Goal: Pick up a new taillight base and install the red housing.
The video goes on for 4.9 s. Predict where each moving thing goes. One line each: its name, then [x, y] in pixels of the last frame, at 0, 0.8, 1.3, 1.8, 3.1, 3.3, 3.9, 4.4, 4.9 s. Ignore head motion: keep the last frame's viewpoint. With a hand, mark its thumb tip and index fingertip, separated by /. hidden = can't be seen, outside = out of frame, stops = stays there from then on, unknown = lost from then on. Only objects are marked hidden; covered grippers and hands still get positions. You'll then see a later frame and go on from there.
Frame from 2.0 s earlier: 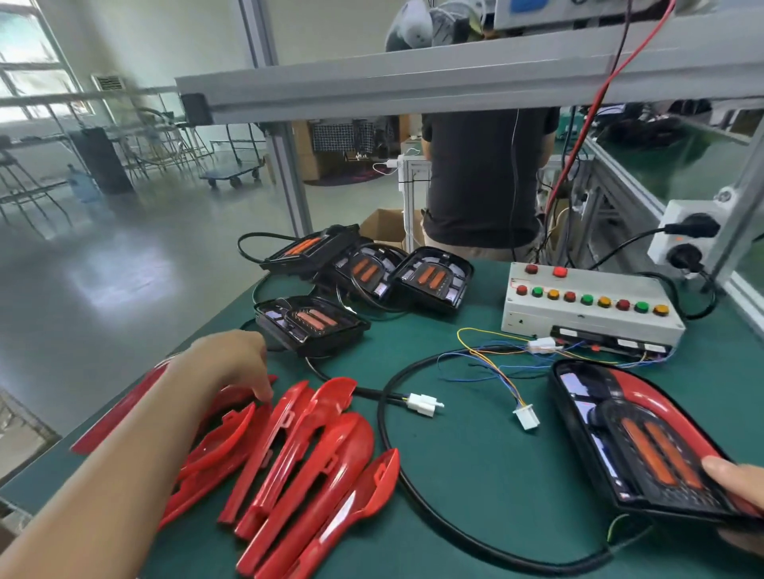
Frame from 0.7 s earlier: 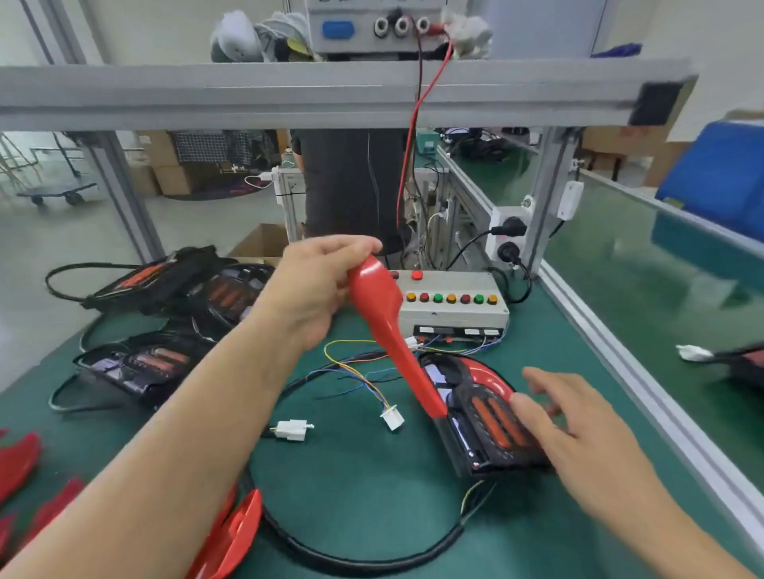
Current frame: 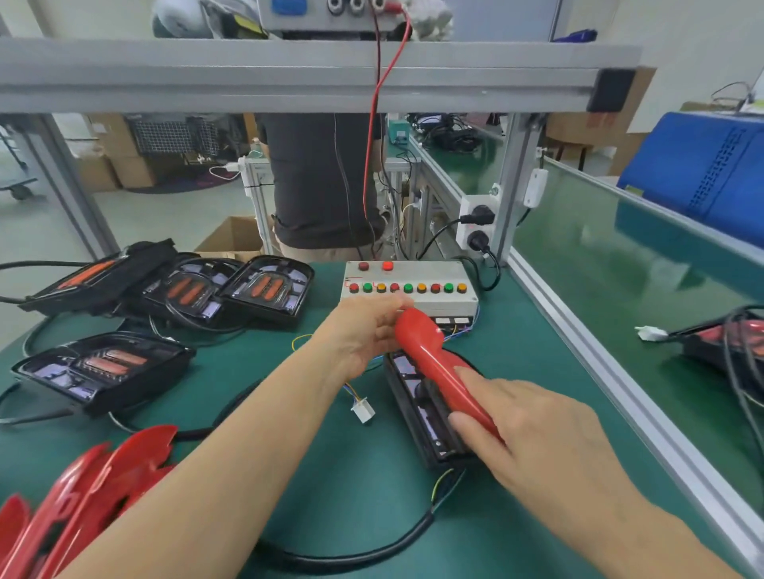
black taillight base with cable: [430, 412] [476, 400] [481, 405] [485, 392] [492, 397] [490, 387] [461, 370] [429, 365] [471, 408]
curved red housing piece: [439, 364] [415, 382] [416, 392] [428, 388] [429, 396] [433, 386] [422, 375] [384, 373] [410, 400]
curved red housing piece: [474, 373] [493, 377] [495, 377] [497, 348] [474, 557] [474, 557] [474, 557] [591, 358] [489, 338]
left hand: [404, 295]/[414, 306] [400, 335]/[419, 339] [425, 353]/[422, 338] [423, 332]/[418, 311] [418, 340]/[424, 336] [426, 324]/[430, 325] [422, 342]/[425, 343] [381, 301]/[400, 315] [417, 331]/[427, 337]
right hand: [452, 411]/[446, 391] [444, 445]/[452, 408] [408, 478]/[434, 398] [459, 474]/[459, 428] [459, 471]/[466, 426] [454, 437]/[463, 413] [509, 533]/[455, 513] [681, 405]/[626, 361] [506, 357]/[493, 342]

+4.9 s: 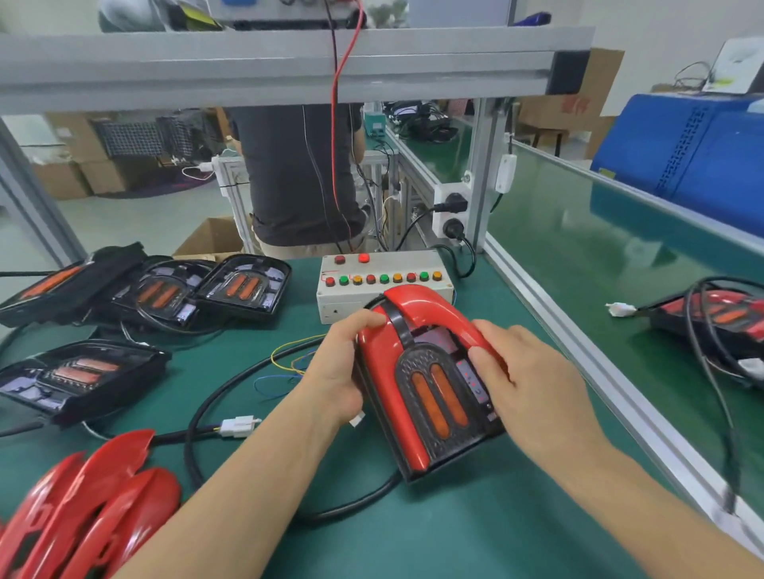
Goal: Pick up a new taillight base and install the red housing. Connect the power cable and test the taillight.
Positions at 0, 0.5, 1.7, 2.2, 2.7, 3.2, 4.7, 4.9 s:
black taillight base with cable: [432, 388] [427, 394] [446, 355] [558, 321] [568, 324] [521, 352] [517, 344] [517, 344]
curved red housing piece: [387, 388] [385, 394] [410, 331] [510, 290] [531, 307] [477, 339] [477, 315] [477, 315]
curved red housing piece: [451, 320] [446, 343] [489, 337] [583, 300] [604, 304] [551, 340] [539, 334] [539, 334]
white test connector with colored wires: [357, 419] [357, 419] [357, 419] [357, 419] [357, 419] [357, 419] [380, 351] [371, 334]
left hand: [390, 320]/[401, 325] [402, 304]/[404, 318] [415, 335]/[417, 317] [431, 311]/[434, 292] [335, 335]/[327, 337] [315, 327]/[325, 315] [387, 356]/[379, 347] [372, 350]/[368, 334]
right hand: [475, 340]/[463, 326] [455, 381]/[455, 355] [480, 361]/[473, 364] [649, 305]/[567, 282] [635, 282]/[586, 286] [555, 337]/[546, 341] [426, 335]/[424, 340] [413, 331]/[401, 356]

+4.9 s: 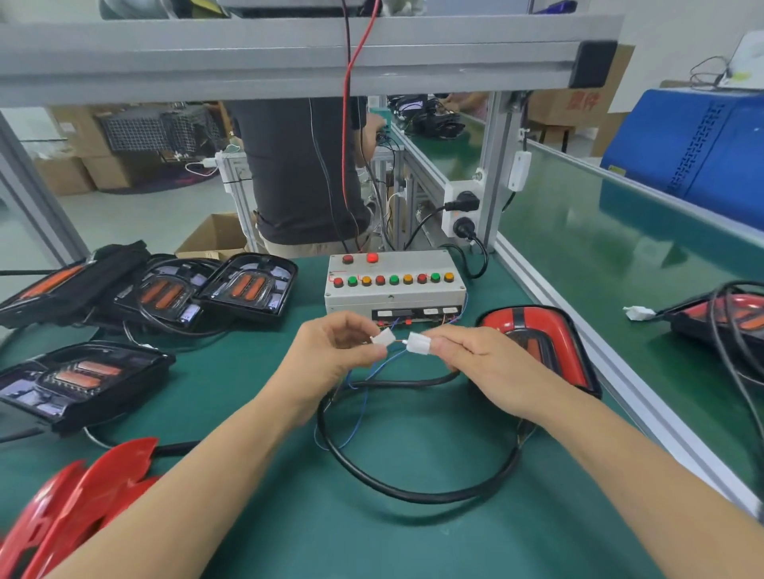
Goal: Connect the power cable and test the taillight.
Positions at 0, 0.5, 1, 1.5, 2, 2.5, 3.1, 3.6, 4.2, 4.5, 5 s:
black taillight base with cable: [540, 350] [540, 350] [540, 350] [528, 354] [524, 343] stops
curved red housing piece: [498, 320] [498, 320] [498, 320] [489, 343] [487, 329] [482, 334] [488, 332] [490, 332] [497, 331] [509, 330] [506, 333]
white test connector with colored wires: [383, 339] [386, 355] [393, 357] [417, 355] [418, 390] stops
left hand: [383, 356]/[379, 339] [374, 359]/[377, 346] [385, 361]/[392, 344] [390, 348]/[422, 348] [395, 337]/[406, 333] [316, 320]/[333, 274] [322, 304]/[337, 271] [389, 324]/[409, 259] [431, 322]/[428, 266] [433, 317]/[434, 269] [420, 324]/[435, 272]
right hand: [428, 337]/[415, 363] [411, 346]/[417, 370] [405, 348]/[423, 375] [540, 347]/[529, 355] [579, 337]/[523, 338] [575, 339]/[521, 337] [573, 338]/[520, 335] [573, 345]/[519, 348] stops

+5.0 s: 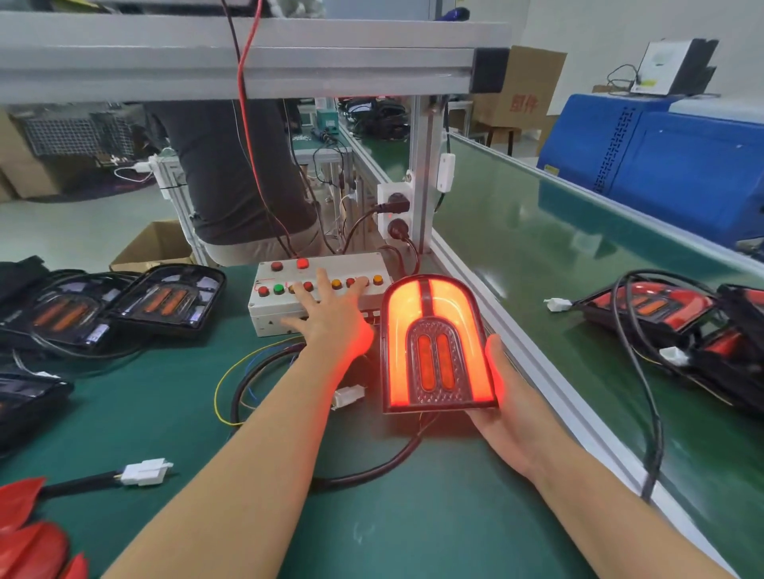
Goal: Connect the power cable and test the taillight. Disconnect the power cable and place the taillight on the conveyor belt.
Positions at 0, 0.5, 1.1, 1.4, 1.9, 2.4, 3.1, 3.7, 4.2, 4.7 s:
black taillight base with cable: [436, 347] [436, 348] [438, 347] [440, 352] [448, 372] [447, 370] [447, 370] [447, 370] [447, 370] hidden
curved red housing piece: [398, 337] [401, 337] [403, 335] [401, 341] [401, 371] [362, 357] [362, 357] [362, 357] [362, 357] hidden
curved red housing piece: [469, 333] [470, 334] [472, 335] [475, 338] [481, 358] [474, 354] [474, 354] [474, 354] [474, 354] hidden
white test connector with colored wires: [343, 398] [343, 398] [343, 398] [343, 398] [343, 398] [343, 398] [328, 386] [328, 385] [324, 393] [324, 412]
left hand: [351, 328]/[365, 275] [357, 319]/[362, 270] [349, 311]/[366, 270] [350, 311]/[366, 268] [351, 313]/[365, 272] [305, 363]/[317, 360] [333, 396]/[335, 392] [329, 386]/[342, 383] [317, 392]/[355, 381] [251, 355]/[259, 341]
right hand: [489, 338]/[440, 343] [490, 337]/[440, 344] [492, 336]/[443, 341] [496, 338]/[448, 342] [495, 348]/[457, 363] [498, 336]/[499, 320] [344, 373]/[338, 377] [359, 371]/[352, 373] [355, 373]/[352, 384] [397, 384]/[367, 312]

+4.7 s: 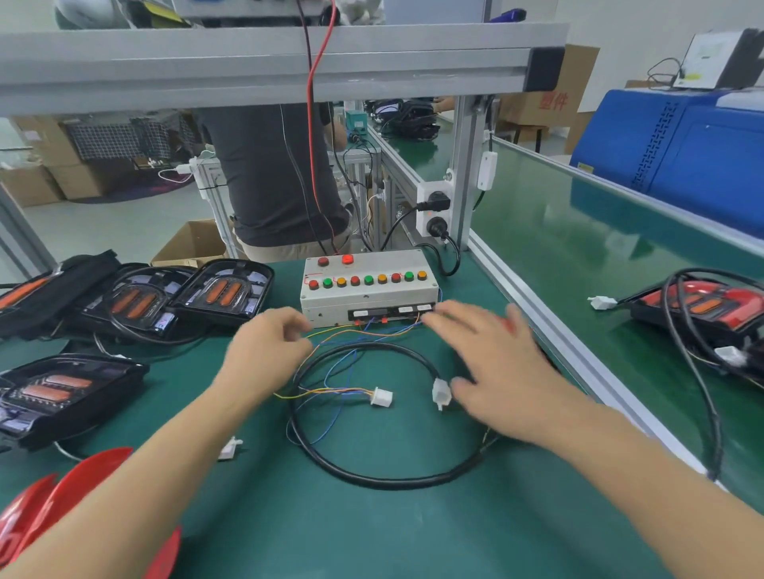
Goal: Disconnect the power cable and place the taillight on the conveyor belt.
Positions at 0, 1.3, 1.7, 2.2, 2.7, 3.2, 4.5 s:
black taillight base with cable: hidden [499, 364] [498, 364] [498, 365] [500, 365] [497, 364] [513, 312]
curved red housing piece: hidden [459, 358] [458, 358] [460, 358] [461, 358] [459, 357] [482, 293]
curved red housing piece: hidden [525, 346] [524, 346] [525, 347] [527, 347] [525, 346] [555, 298]
white test connector with colored wires: [381, 398] [411, 405] [410, 403] [404, 404] [399, 404] [409, 408] [409, 408]
left hand: [308, 344]/[316, 330] [312, 344]/[323, 292] [316, 347]/[313, 286] [335, 292]/[335, 302] [365, 386]/[388, 394] [340, 280]/[338, 325] [518, 356]/[510, 345]
right hand: [451, 374]/[421, 304] [512, 371]/[504, 378] [510, 370]/[505, 376] [511, 370]/[505, 376] [511, 369]/[507, 376] [510, 370]/[506, 374] [544, 297]/[517, 318]

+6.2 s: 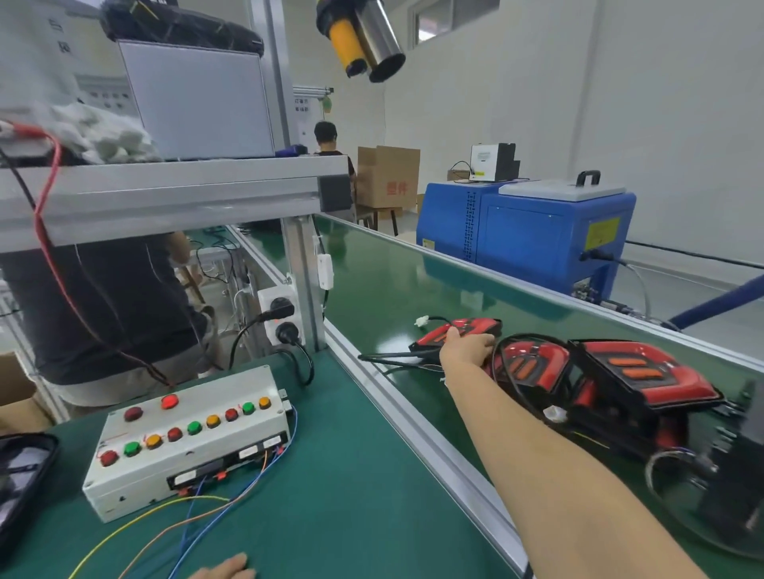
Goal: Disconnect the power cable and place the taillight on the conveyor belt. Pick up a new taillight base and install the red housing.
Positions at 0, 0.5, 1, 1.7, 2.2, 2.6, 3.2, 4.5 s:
black taillight base with cable: [460, 335] [443, 354] stops
black taillight base with cable: [18, 478] [18, 478] [18, 478] [11, 479] outside outside [286, 508] [343, 498]
right hand: [454, 329]/[494, 344] [397, 429]/[385, 414] [358, 446]/[331, 437] outside outside outside [261, 526]/[222, 517] [333, 503]/[303, 508]

